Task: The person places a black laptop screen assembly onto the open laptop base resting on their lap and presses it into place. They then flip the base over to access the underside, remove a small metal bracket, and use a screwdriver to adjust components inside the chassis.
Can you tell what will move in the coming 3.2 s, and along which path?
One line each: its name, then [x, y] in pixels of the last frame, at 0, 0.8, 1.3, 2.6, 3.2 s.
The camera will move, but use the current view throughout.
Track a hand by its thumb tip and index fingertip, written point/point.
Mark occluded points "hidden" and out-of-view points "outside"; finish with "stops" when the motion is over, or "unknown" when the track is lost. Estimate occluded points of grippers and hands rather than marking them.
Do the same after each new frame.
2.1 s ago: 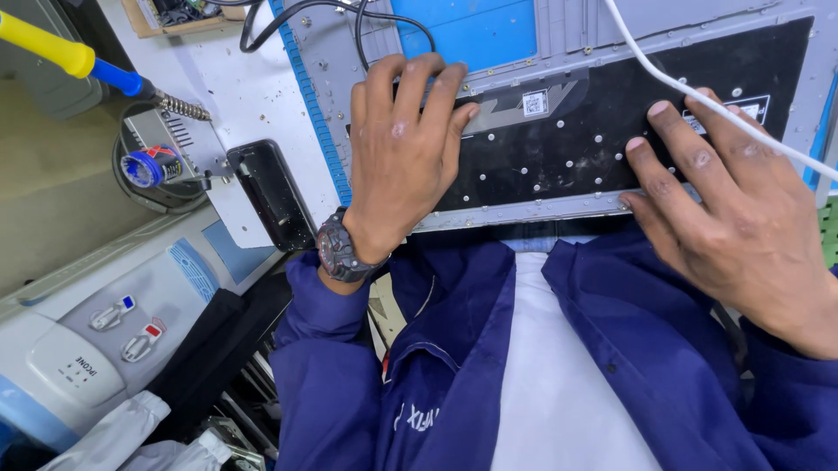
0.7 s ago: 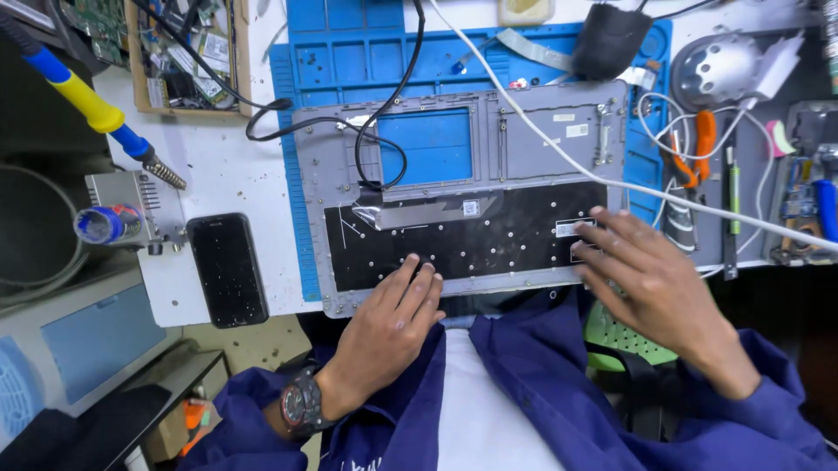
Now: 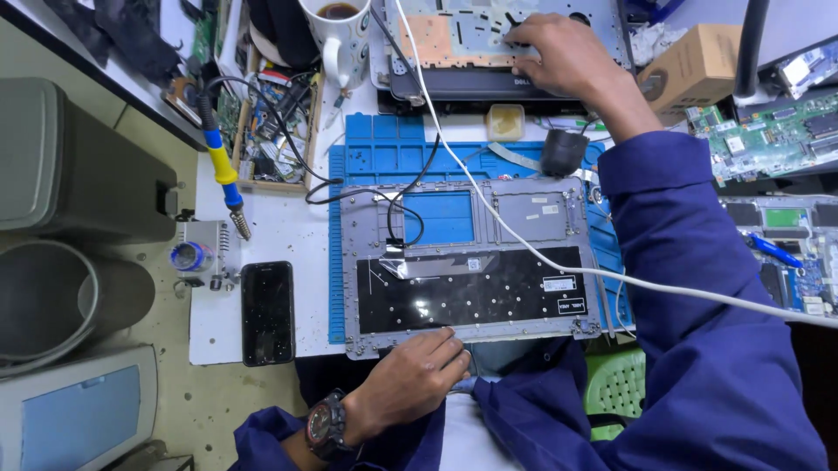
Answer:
silver metal keyboard backplate with copper patch: [504, 29] [526, 15] hidden [657, 105] [658, 314]
left hand: [471, 374]/[464, 359] [469, 374]/[460, 358] [459, 364]/[456, 365] [467, 375]/[457, 366] [419, 318]/[413, 293]
right hand: [517, 64]/[510, 35] [528, 49]/[513, 16] unknown

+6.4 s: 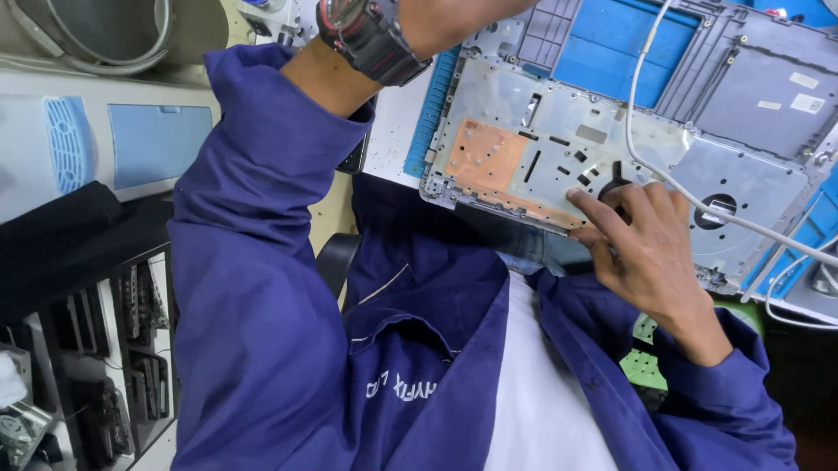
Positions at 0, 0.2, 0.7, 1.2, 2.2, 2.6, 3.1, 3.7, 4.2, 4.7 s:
gray laptop palmrest chassis with black keyboard backing: [642, 102] [642, 102] [642, 102] [642, 102] [642, 102] [642, 102] [642, 102] [632, 122] [634, 121] [621, 112]
left hand: [361, 29]/[348, 32] [363, 49]/[350, 49] [387, 68]/[377, 57] unknown
right hand: [600, 226]/[574, 195] [602, 225]/[571, 197] [587, 221]/[570, 196] [579, 225]/[572, 195] [709, 245]/[723, 231] [783, 268]/[764, 247] [740, 307]/[754, 305] [736, 304]/[749, 295] [726, 301]/[736, 286] [724, 290]/[718, 272]

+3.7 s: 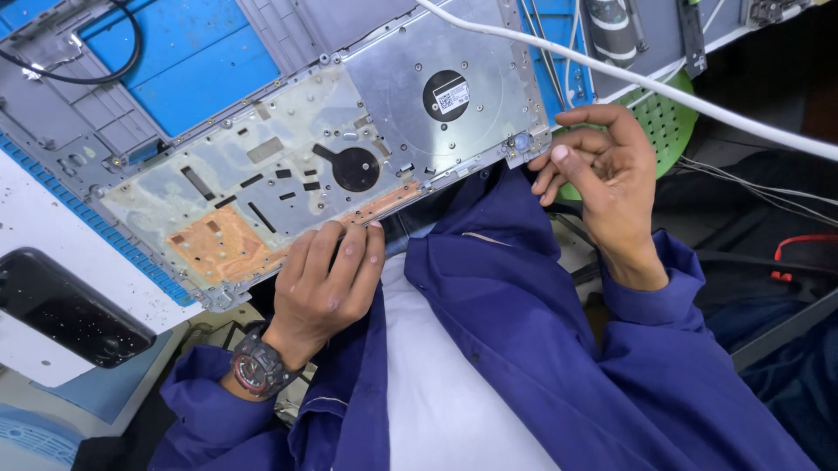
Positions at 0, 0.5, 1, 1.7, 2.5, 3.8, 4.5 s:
silver metal keyboard backplate with copper patch: [334, 150] [340, 143] [330, 141] [322, 153] [318, 157] [311, 158] [306, 164]
gray laptop palmrest chassis with black keyboard backing: [288, 81] [296, 72] [282, 71] [278, 87] [296, 99] stops
left hand: [370, 224]/[373, 232] [366, 218]/[370, 222] [366, 216]/[366, 223] [363, 217]/[370, 219] [376, 197]/[372, 155] [334, 246]/[334, 220] [325, 246]/[326, 224]
right hand: [554, 144]/[561, 123] [548, 144]/[548, 120] [545, 129]/[531, 113] [532, 142]/[532, 121] [489, 168]/[491, 123] [396, 212]/[381, 203] [397, 220]/[380, 201]

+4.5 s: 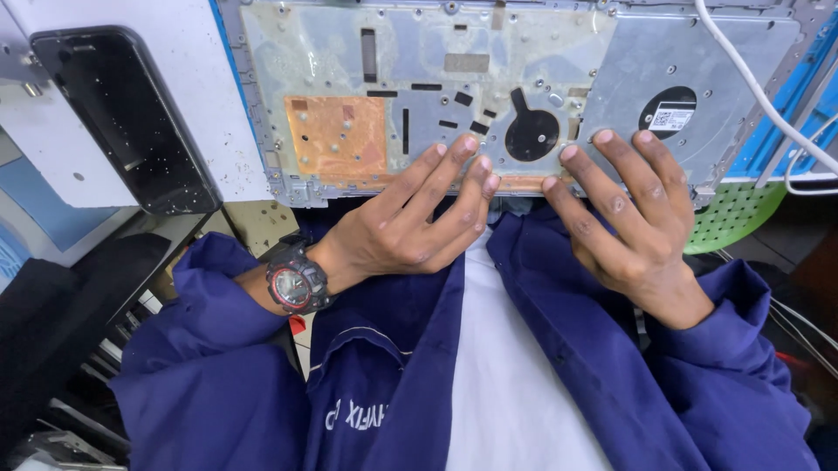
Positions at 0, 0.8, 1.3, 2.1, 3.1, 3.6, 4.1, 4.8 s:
silver metal keyboard backplate with copper patch: [511, 102] [500, 118] [502, 123] [512, 124] [512, 122] [521, 115] [523, 115] [514, 114]
left hand: [486, 202]/[495, 178] [388, 210]/[351, 156] [380, 205]/[341, 158] [480, 231]/[496, 201] [579, 204]/[598, 175] [533, 211]/[548, 177] [522, 208]/[543, 185] [526, 205]/[537, 185]
right hand: [575, 213]/[549, 180] [591, 202]/[612, 185] [615, 195]/[613, 195] [599, 206]/[612, 206] [621, 200]/[614, 202] [631, 195]/[620, 195] [592, 196]/[577, 192] [570, 197]/[566, 197]

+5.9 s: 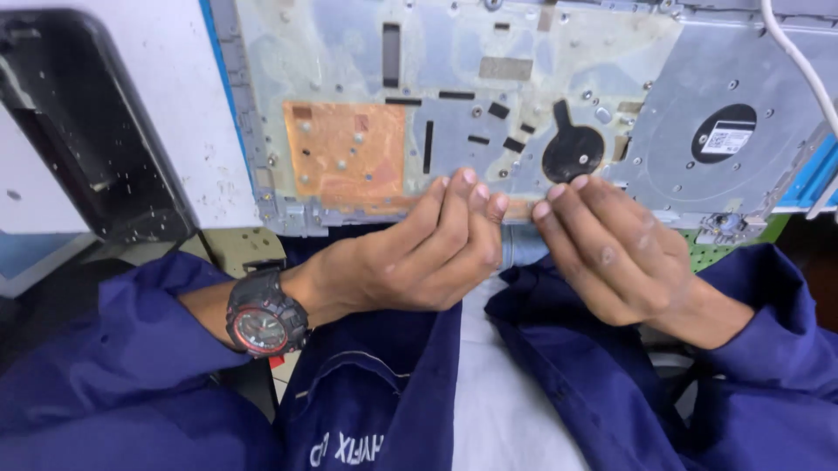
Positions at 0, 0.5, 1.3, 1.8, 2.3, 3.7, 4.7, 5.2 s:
silver metal keyboard backplate with copper patch: [543, 111] [543, 115] [536, 131] [527, 118] [509, 142] [509, 109] [498, 129] [484, 127]
gray laptop palmrest chassis with black keyboard backing: [570, 10] [570, 10] [570, 10] [570, 10] [570, 10] outside outside outside
left hand: [496, 210]/[491, 195] [502, 249]/[530, 206] [401, 254]/[421, 211] [394, 243]/[412, 210] [280, 207]/[290, 190] [259, 216]/[264, 204] [265, 257]/[282, 234] [264, 189]/[286, 120]
right hand: [559, 231]/[543, 203] [558, 205]/[549, 196] [479, 215]/[468, 201] [472, 214]/[457, 202] [320, 381]/[320, 336] [361, 207]/[346, 193] [375, 209]/[369, 202] [325, 215]/[300, 128]

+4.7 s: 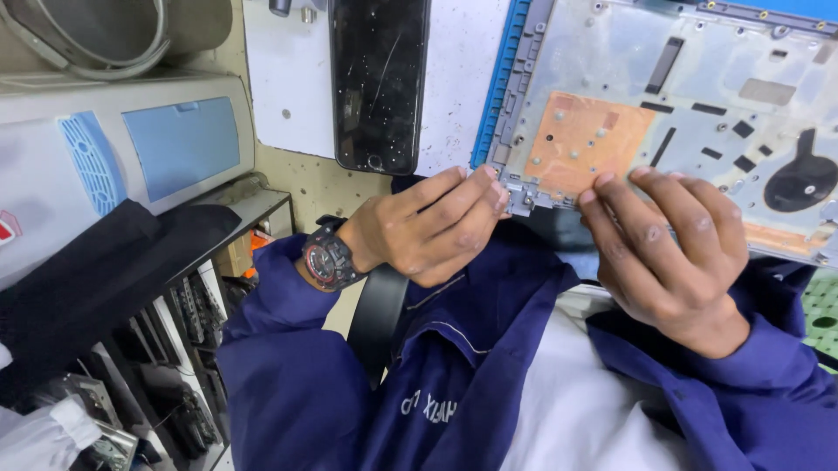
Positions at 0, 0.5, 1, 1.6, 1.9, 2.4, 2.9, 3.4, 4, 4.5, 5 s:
silver metal keyboard backplate with copper patch: [779, 137] [781, 131] [792, 85] [828, 129] [826, 92] [830, 118] outside outside [836, 126] outside outside
gray laptop palmrest chassis with black keyboard backing: [812, 37] [811, 41] [807, 55] [828, 42] [817, 36] outside outside outside outside outside outside
left hand: [497, 214]/[506, 201] [528, 155]/[556, 104] [518, 137]/[539, 86] [542, 139]/[541, 95] [547, 145]/[549, 73] [533, 136]/[557, 87] [679, 244]/[700, 62] [724, 187]/[718, 45] [699, 204]/[748, 52] outside outside
right hand: [585, 197]/[582, 190] [556, 190]/[551, 115] [545, 142]/[535, 115] [524, 203]/[558, 65] [531, 159]/[549, 57] [556, 164]/[569, 95] [731, 129]/[745, 58] [761, 87]/[745, 42] outside outside outside

